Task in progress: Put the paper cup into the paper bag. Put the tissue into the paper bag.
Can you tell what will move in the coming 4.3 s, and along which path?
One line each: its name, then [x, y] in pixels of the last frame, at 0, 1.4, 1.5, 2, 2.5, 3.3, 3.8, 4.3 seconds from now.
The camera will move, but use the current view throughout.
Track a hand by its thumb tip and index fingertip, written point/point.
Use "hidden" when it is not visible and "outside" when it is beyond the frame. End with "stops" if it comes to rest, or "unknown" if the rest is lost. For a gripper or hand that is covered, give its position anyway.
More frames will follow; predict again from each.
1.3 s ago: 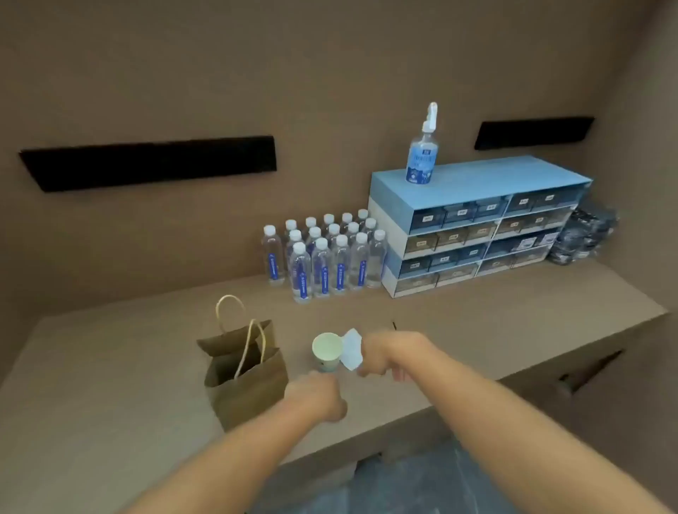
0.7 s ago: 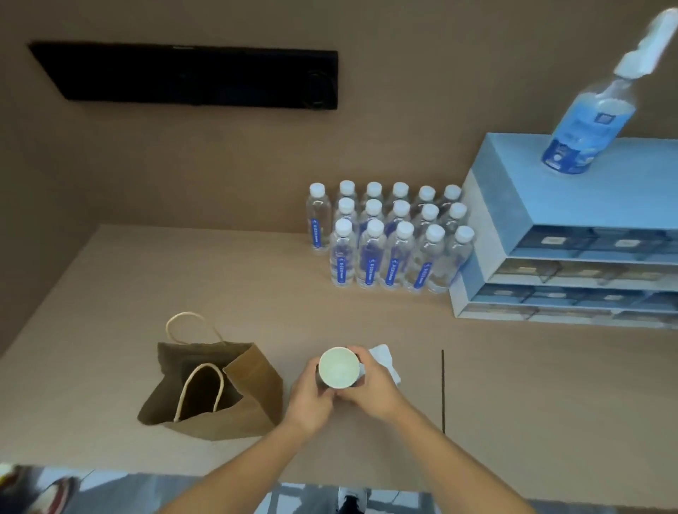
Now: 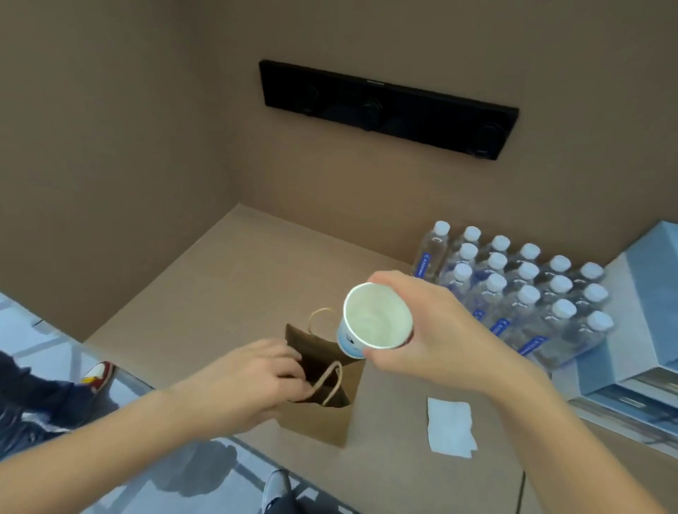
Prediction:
paper cup: [374, 319] hidden hidden hidden hidden [303, 379] stops
white tissue: [451, 427] [451, 427] [451, 427] [451, 427] [450, 425] [448, 422] [407, 364] [319, 349]
brown paper bag: [321, 389] hidden hidden [313, 363] stops

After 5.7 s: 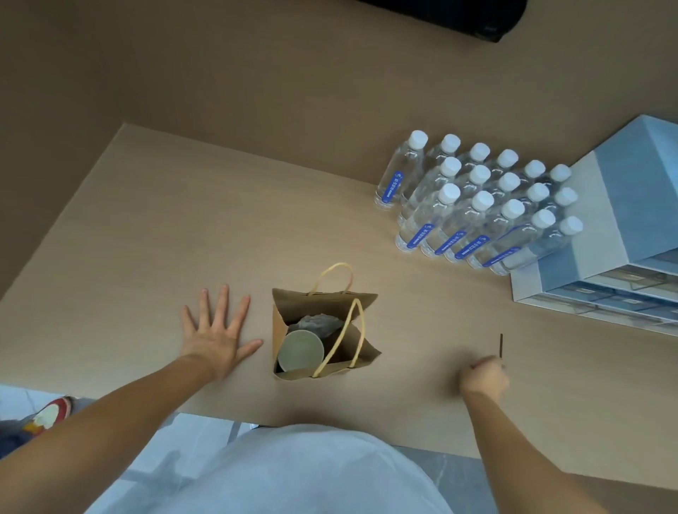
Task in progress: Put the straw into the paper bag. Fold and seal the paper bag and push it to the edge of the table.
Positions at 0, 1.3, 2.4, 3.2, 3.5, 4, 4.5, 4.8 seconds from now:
thin dark straw: [501, 353] [393, 266] hidden hidden hidden hidden hidden hidden
brown paper bag: [322, 334] [322, 334] [322, 334] [320, 350] [318, 350] [312, 354] stops
left hand: [257, 330]/[233, 291] [260, 334]/[237, 292] [252, 337]/[258, 316] [268, 335]/[295, 338] [291, 347]/[300, 337] [296, 333]/[303, 323] [309, 337]/[315, 321] [302, 328]/[304, 324]
right hand: [471, 376]/[478, 373] [381, 281]/[381, 280] [405, 333]/[398, 319] [364, 351]/[346, 345] [347, 352]/[343, 343] [328, 336]/[328, 331] [333, 334]/[328, 330] [322, 330]/[320, 326]

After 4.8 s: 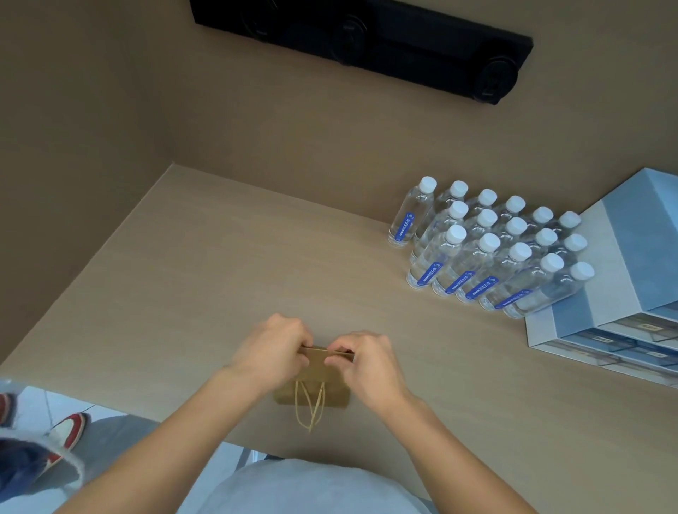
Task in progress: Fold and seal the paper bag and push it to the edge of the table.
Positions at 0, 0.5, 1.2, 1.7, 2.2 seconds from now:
brown paper bag: [314, 378] [308, 380] [306, 371] [312, 302] [317, 224]
left hand: [307, 353]/[310, 349] [309, 378]/[316, 357] [297, 351]/[296, 347] [301, 275]/[308, 281] [296, 198]/[302, 201]
right hand: [326, 357]/[324, 352] [325, 376]/[322, 358] [321, 367]/[319, 354] [339, 298]/[338, 303] [360, 226]/[352, 224]

